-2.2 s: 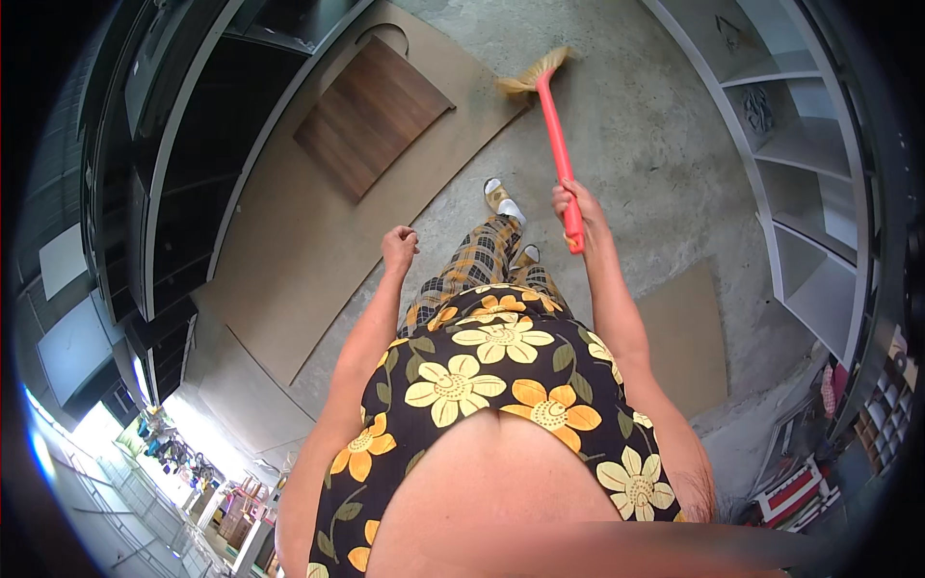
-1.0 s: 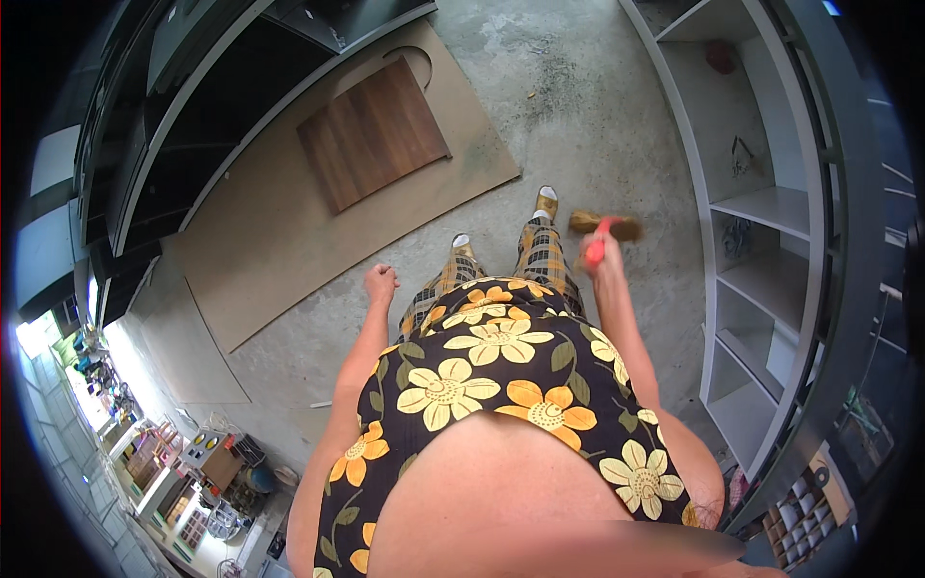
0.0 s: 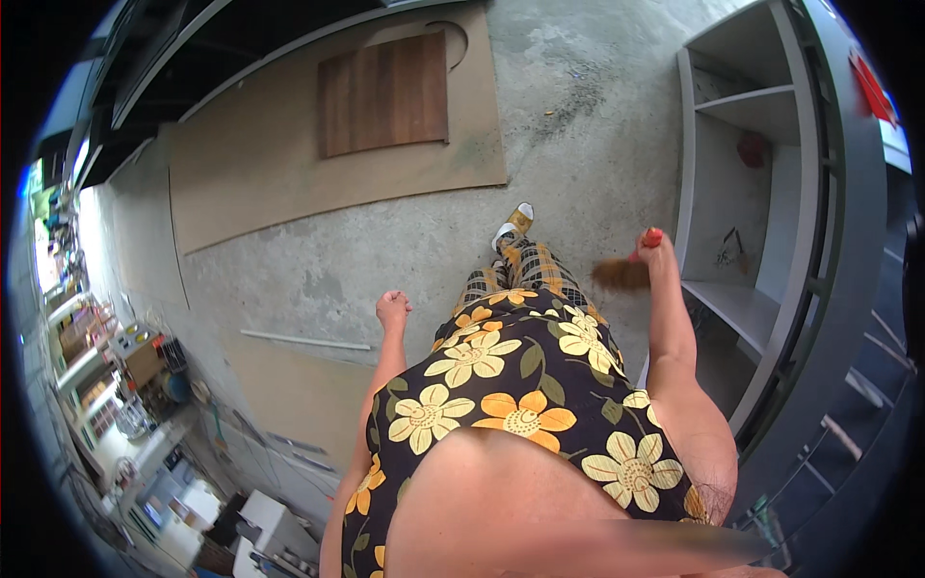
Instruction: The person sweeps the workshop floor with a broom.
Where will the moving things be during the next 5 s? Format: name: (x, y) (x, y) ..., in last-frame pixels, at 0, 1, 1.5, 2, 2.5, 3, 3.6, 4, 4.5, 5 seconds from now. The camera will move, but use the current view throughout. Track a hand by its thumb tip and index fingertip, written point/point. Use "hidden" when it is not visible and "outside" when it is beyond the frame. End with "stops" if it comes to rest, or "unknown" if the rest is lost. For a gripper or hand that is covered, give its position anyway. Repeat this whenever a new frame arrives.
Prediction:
straw broom with red handle: (637, 257) (485, 255) (601, 172) (632, 146) (672, 116) (621, 202) (636, 208) (648, 168) (650, 199) (684, 98)
left hand: (401, 294)/(402, 295) (446, 352)/(449, 352) (489, 318)/(492, 319) (499, 285)/(501, 286) (503, 284)/(505, 287) (506, 256)/(508, 259) (505, 265)/(506, 268) (505, 251)/(506, 253) (504, 256)/(505, 258) (493, 253)/(493, 256)
right hand: (649, 228)/(650, 228) (524, 273)/(525, 272) (649, 234)/(642, 225) (674, 179)/(671, 179) (707, 181)/(697, 165) (662, 216)/(660, 218) (696, 246)/(679, 236) (687, 206)/(685, 206) (703, 231)/(691, 226) (700, 151)/(697, 143)

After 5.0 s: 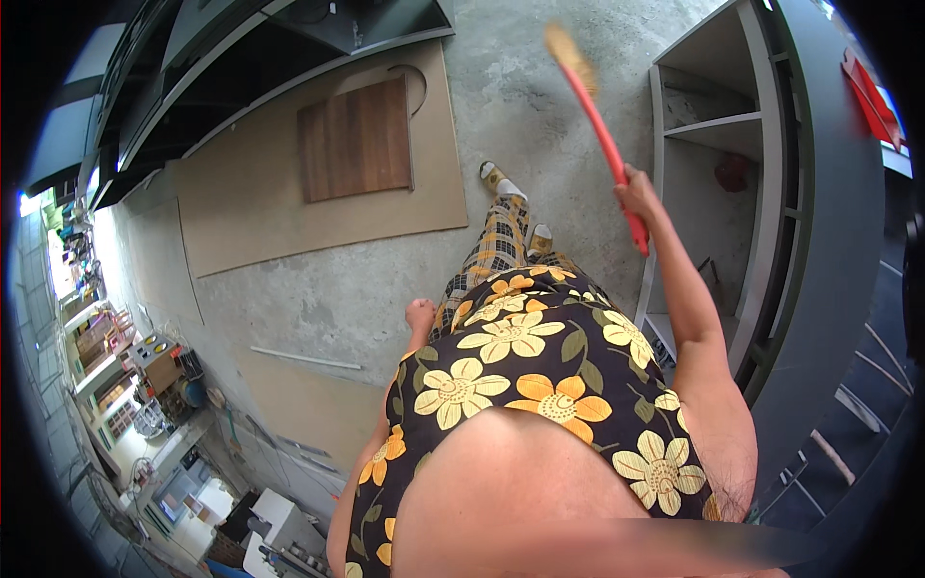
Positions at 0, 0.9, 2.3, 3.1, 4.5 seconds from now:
straw broom with red handle: (600, 130) (545, 46) (647, 103) outside outside
left hand: (428, 300)/(429, 303) (384, 206)/(386, 211) (447, 42)/(448, 46) (434, 3)/(434, 6) outside
right hand: (620, 187)/(618, 178) (560, 95)/(561, 93) (656, 122)/(657, 126) outside outside

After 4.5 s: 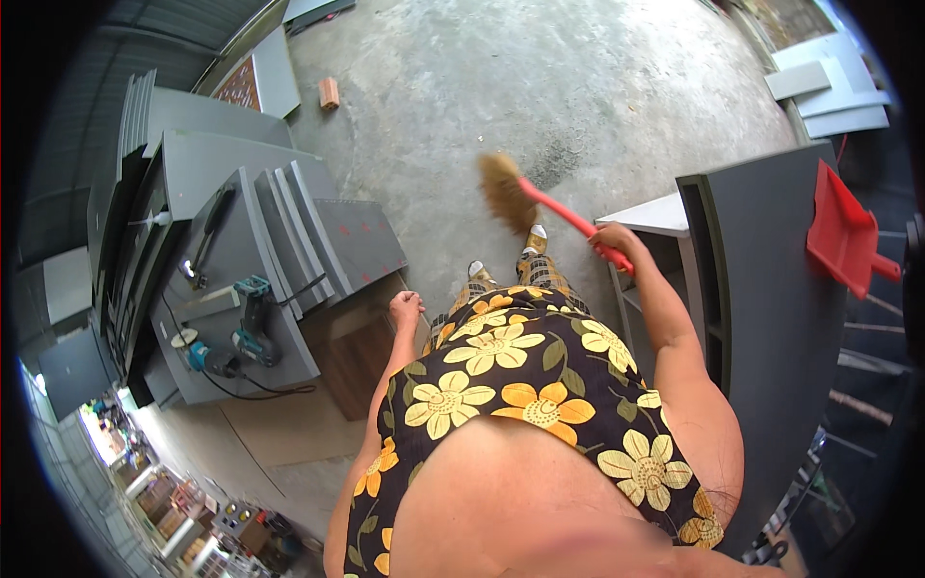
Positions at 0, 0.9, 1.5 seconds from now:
straw broom with red handle: (555, 208) (511, 181) (519, 212)
left hand: (415, 294)/(417, 296) (325, 269)/(328, 265) (219, 287)/(221, 287)
right hand: (590, 241)/(590, 242) (552, 196)/(555, 200) (562, 265)/(559, 256)

